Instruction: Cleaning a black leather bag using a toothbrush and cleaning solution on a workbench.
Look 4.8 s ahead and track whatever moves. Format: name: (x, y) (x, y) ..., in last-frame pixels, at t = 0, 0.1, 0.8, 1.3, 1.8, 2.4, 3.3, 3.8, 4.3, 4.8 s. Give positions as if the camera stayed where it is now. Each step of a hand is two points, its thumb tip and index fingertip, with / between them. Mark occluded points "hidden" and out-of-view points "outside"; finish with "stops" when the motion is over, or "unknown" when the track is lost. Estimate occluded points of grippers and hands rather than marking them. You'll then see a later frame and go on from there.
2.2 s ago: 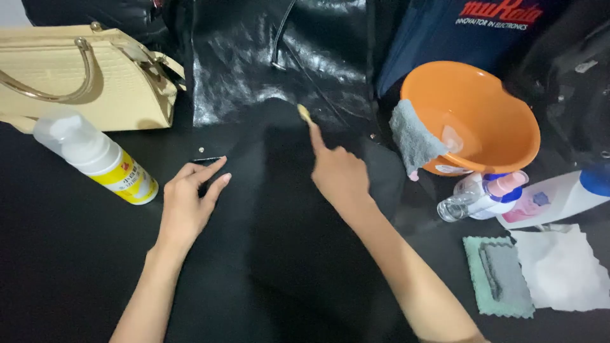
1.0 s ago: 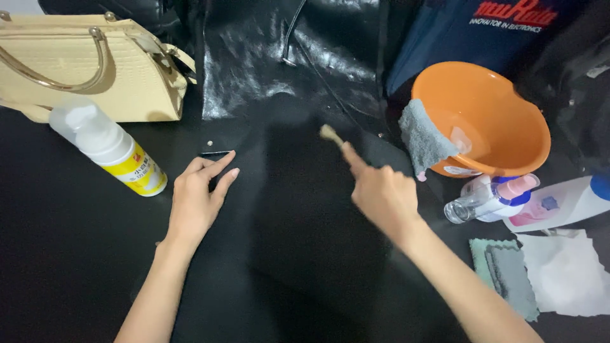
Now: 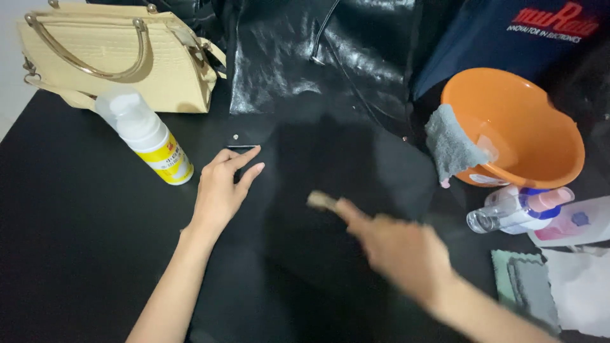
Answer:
cream toothbrush: (327, 203) (355, 168) (321, 192) (361, 170) (309, 224) (319, 211) (347, 181) (314, 195) (285, 222) (367, 149)
right hand: (362, 237)/(342, 205) (379, 196)/(370, 170) (349, 222)/(333, 195) (381, 204)/(374, 174) (348, 264)/(324, 226) (352, 244)/(337, 214) (373, 212)/(359, 182) (351, 234)/(326, 196) (330, 258)/(298, 222) (385, 190)/(376, 162)

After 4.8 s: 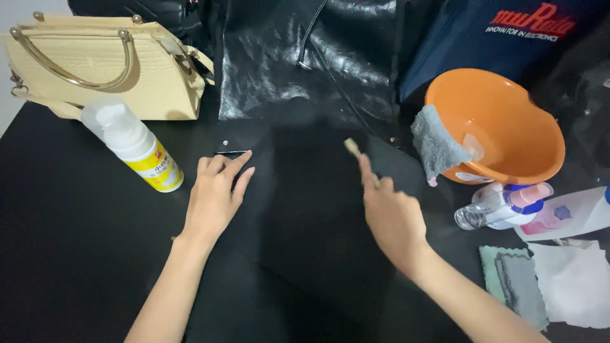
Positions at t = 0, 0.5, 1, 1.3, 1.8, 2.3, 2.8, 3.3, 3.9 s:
cream toothbrush: (356, 152) (303, 223) (327, 155) (292, 178) (324, 142) (323, 139) (344, 122) stops
left hand: (250, 170)/(248, 158) (249, 173)/(249, 151) (234, 162)/(236, 149) stops
right hand: (374, 191)/(364, 164) (336, 252)/(314, 219) (358, 178)/(338, 154) (325, 191)/(303, 176) (349, 167)/(337, 148) (344, 166)/(336, 143) (361, 144)/(356, 127) (363, 143)/(358, 131) (358, 144)/(353, 127)

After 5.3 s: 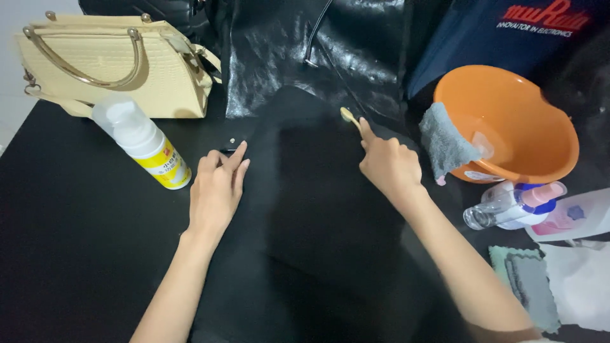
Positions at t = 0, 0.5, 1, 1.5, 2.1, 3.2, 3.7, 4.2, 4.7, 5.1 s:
cream toothbrush: (353, 119) (346, 129) (339, 163) (345, 131) (331, 150) (318, 201) (296, 270) (291, 244) (300, 195) (334, 145)
right hand: (364, 147)/(363, 127) (365, 154)/(362, 139) (361, 192)/(352, 165) (359, 160)/(356, 137) (356, 179)/(345, 146) (365, 235)/(329, 197) (342, 286)/(299, 256) (345, 264)/(301, 236) (330, 219)/(313, 190) (359, 172)/(354, 151)

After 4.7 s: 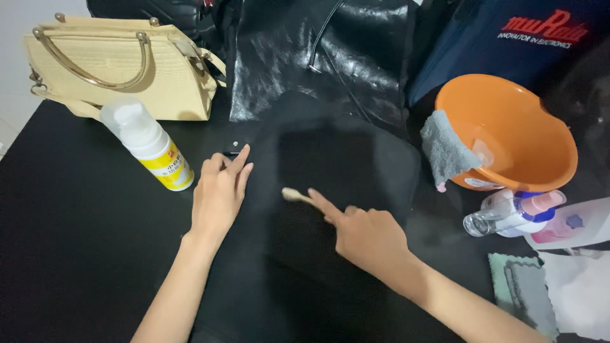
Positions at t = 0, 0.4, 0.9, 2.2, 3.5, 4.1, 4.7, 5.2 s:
cream toothbrush: (302, 198) (336, 149) (361, 130) (337, 146) (354, 124) (361, 128) (364, 132) (350, 146)
right hand: (332, 222)/(314, 193) (360, 176)/(355, 155) (372, 156)/(371, 136) (350, 180)/(352, 148) (364, 157)/(366, 128) (371, 165)/(373, 134) (376, 160)/(376, 137) (366, 188)/(365, 151)

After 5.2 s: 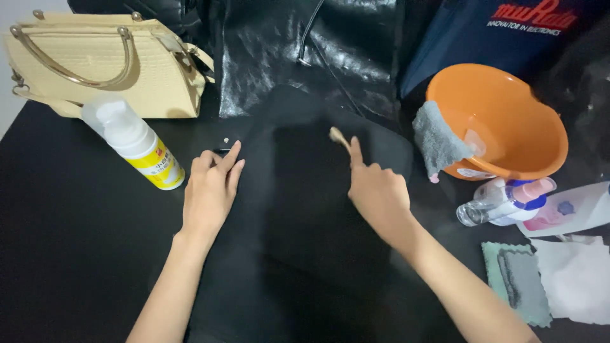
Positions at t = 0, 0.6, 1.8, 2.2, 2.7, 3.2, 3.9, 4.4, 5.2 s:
cream toothbrush: (342, 140) (332, 122) (318, 107) (321, 124) (303, 188) (340, 150) (341, 156) (349, 139) (316, 160)
right hand: (359, 181)/(357, 144) (342, 153)/(343, 128) (326, 138)/(330, 111) (333, 152)/(335, 125) (326, 225)/(312, 186) (349, 189)/(353, 152) (361, 194)/(354, 160) (364, 167)/(361, 145) (340, 178)/(328, 153)

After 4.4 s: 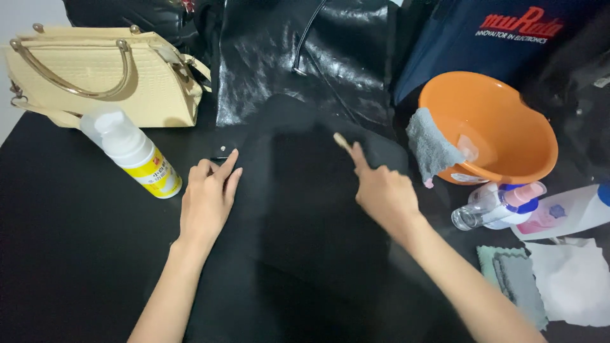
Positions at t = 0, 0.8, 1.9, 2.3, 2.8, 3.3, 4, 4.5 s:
cream toothbrush: (345, 145) (313, 167) (363, 136) (326, 120) (340, 141) (377, 175) (364, 174) (313, 163)
right hand: (359, 173)/(356, 151) (336, 183)/(325, 159) (368, 155)/(373, 140) (334, 152)/(340, 124) (353, 170)/(352, 145) (392, 209)/(391, 179) (390, 212)/(377, 176) (333, 188)/(330, 172)

